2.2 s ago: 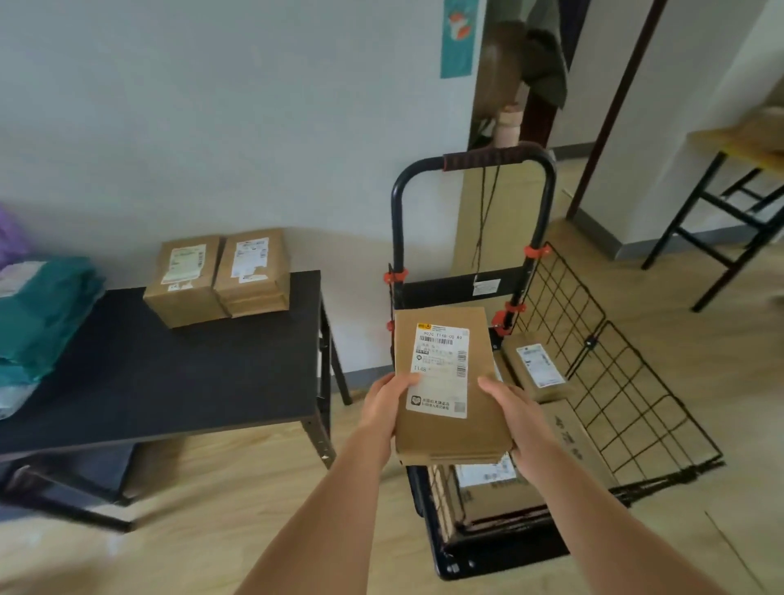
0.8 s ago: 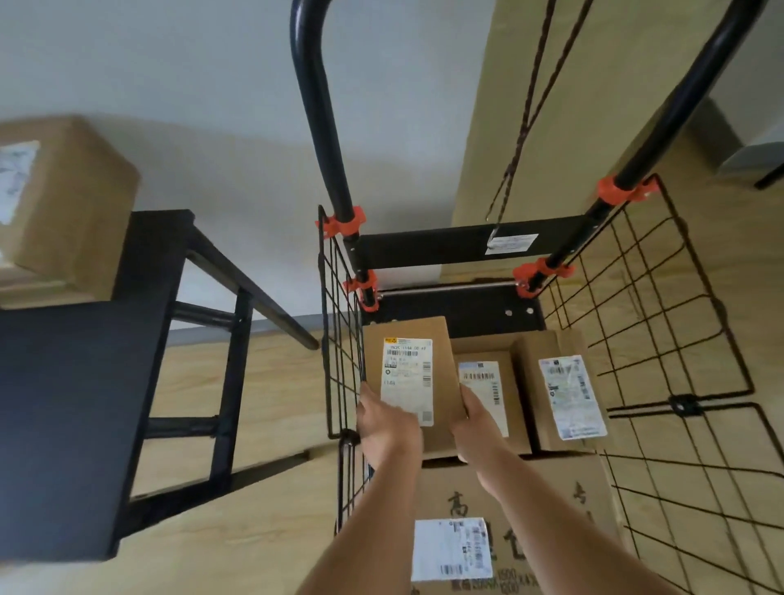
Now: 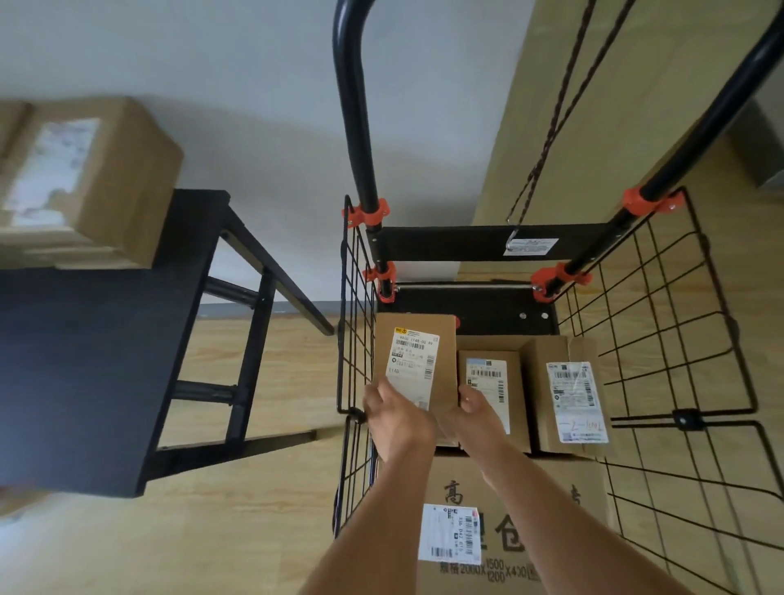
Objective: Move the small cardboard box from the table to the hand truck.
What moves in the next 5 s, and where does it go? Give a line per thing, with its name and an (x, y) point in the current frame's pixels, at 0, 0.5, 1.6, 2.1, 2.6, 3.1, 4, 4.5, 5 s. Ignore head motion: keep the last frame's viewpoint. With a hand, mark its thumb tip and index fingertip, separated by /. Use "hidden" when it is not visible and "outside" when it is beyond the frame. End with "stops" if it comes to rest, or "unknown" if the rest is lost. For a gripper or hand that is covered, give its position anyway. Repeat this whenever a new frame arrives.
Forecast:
small cardboard box with yellow-marked label: (416, 373) (418, 374) (405, 361) stops
small cardboard box with pale green label: (10, 141) (10, 141) (10, 141) (10, 141) (10, 141) (10, 141) (2, 187) outside outside
left hand: (415, 422)/(387, 376) (411, 438)/(403, 403) outside outside outside outside outside outside outside
right hand: (429, 391)/(443, 384) (459, 422)/(458, 398) outside outside outside outside outside/(18, 135) outside/(14, 181) outside

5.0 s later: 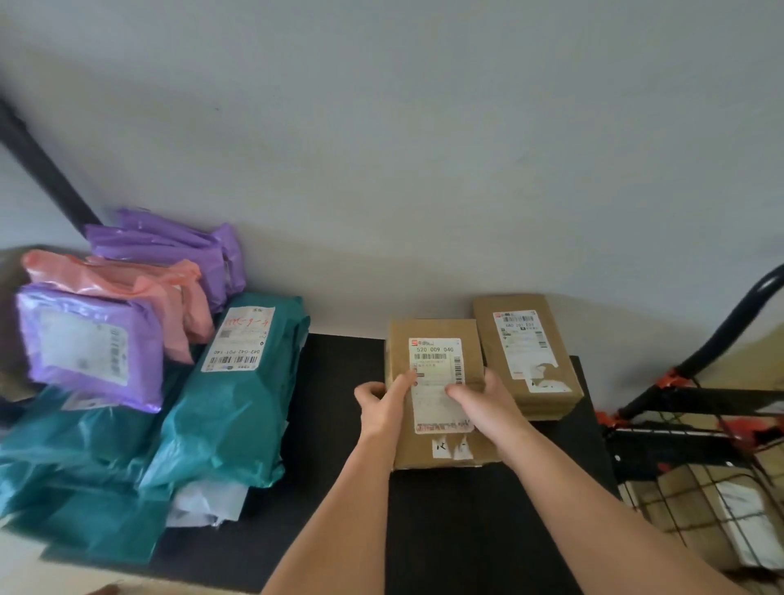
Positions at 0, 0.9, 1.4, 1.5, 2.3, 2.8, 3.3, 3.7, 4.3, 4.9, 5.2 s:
small cardboard box with pale green label: (437, 390) outside outside outside outside outside outside outside outside stops
left hand: (412, 372)/(385, 386) outside/(675, 553) outside outside outside outside/(780, 515) outside outside outside outside outside/(552, 583)
right hand: (446, 388)/(462, 372) outside outside outside outside outside outside outside outside outside/(688, 576) outside/(647, 557)

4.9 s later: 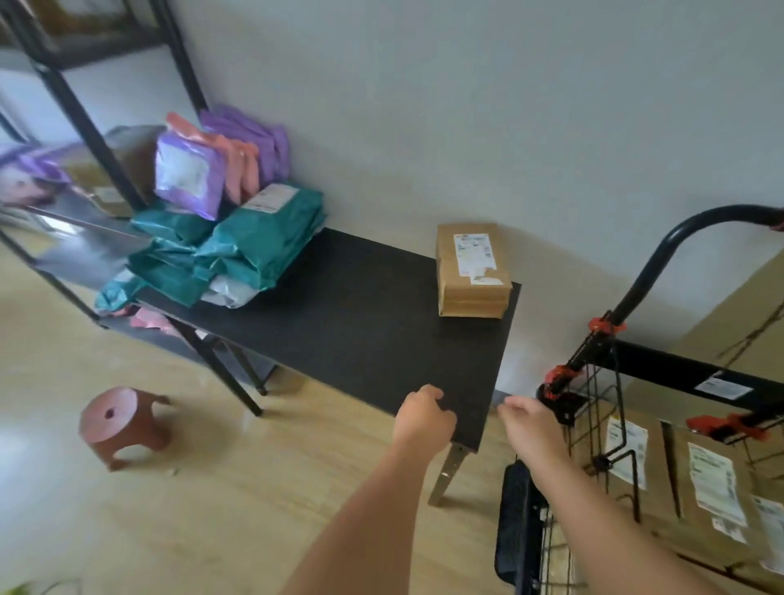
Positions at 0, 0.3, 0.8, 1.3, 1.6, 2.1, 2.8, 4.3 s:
small cardboard box with torn white label: (473, 267) (473, 267) (473, 267) (472, 269) (470, 274) (465, 279) (469, 329) outside
left hand: (447, 410)/(436, 388) (413, 395)/(410, 372) (433, 301)/(423, 286) (460, 263)/(438, 267) (464, 267)/(443, 275) (459, 277)/(435, 294) (446, 312)/(435, 333) outside
right hand: (504, 402)/(503, 395) (472, 388)/(477, 372) (492, 290)/(495, 278) (481, 269)/(514, 261) (477, 272)/(495, 281) (474, 279)/(495, 287) (468, 341)/(506, 345) outside

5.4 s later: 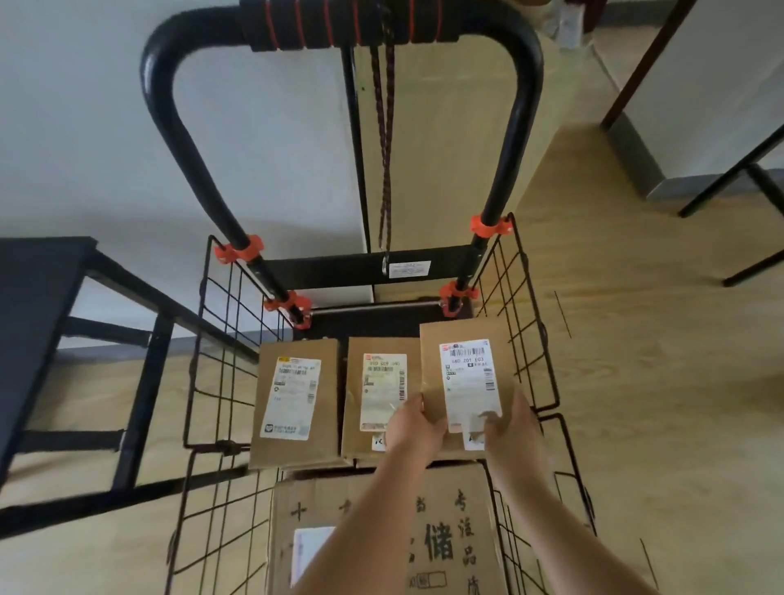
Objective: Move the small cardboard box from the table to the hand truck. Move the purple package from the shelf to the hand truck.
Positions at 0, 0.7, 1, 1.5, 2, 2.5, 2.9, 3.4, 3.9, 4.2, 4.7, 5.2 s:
left hand: (444, 414)/(426, 396) (438, 424)/(427, 389) (425, 436)/(425, 427) (397, 499)/(398, 470) (231, 577)/(247, 532) outside outside outside outside outside outside outside
right hand: (492, 415)/(507, 382) (462, 435)/(472, 392) (467, 437)/(472, 406) (445, 474)/(439, 470) (331, 523)/(323, 510) outside outside outside outside outside outside outside

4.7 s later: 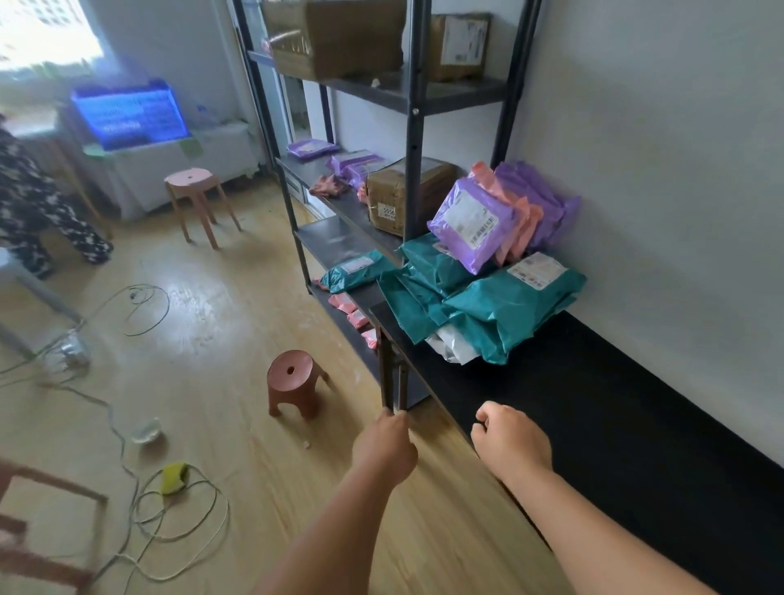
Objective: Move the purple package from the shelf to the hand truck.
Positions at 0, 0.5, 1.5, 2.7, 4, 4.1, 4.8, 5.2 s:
purple package with white label: (472, 223) (472, 223) (463, 231) (504, 258) outside outside hidden hidden
left hand: (404, 438)/(412, 418) (417, 319)/(426, 307) (451, 240)/(442, 243) (464, 238)/(460, 261) outside outside unknown
right hand: (480, 416)/(478, 412) (472, 303)/(470, 310) (470, 209)/(484, 199) (534, 267)/(525, 268) outside outside unknown

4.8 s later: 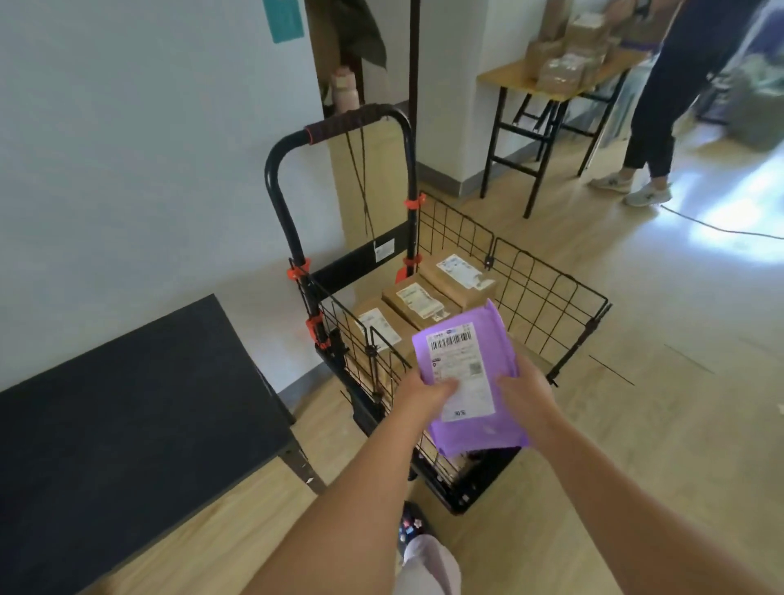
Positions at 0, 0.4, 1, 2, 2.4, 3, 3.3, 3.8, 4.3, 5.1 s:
purple package with white label: (469, 380) (481, 328) (466, 382) (432, 381) (434, 370) (438, 370) (438, 370) (438, 370) hidden hidden
left hand: (456, 382)/(444, 371) (463, 337)/(460, 330) (448, 381)/(429, 379) (431, 394)/(400, 398) (441, 376)/(421, 382) (410, 343)/(402, 336) (365, 381)/(356, 369) (253, 536)/(244, 518) outside outside
right hand: (506, 382)/(495, 370) (507, 327)/(505, 323) (483, 379)/(484, 381) (464, 378)/(456, 376) (462, 360)/(456, 357) (420, 312)/(419, 324) (380, 339)/(379, 351) (275, 472)/(273, 487) outside outside

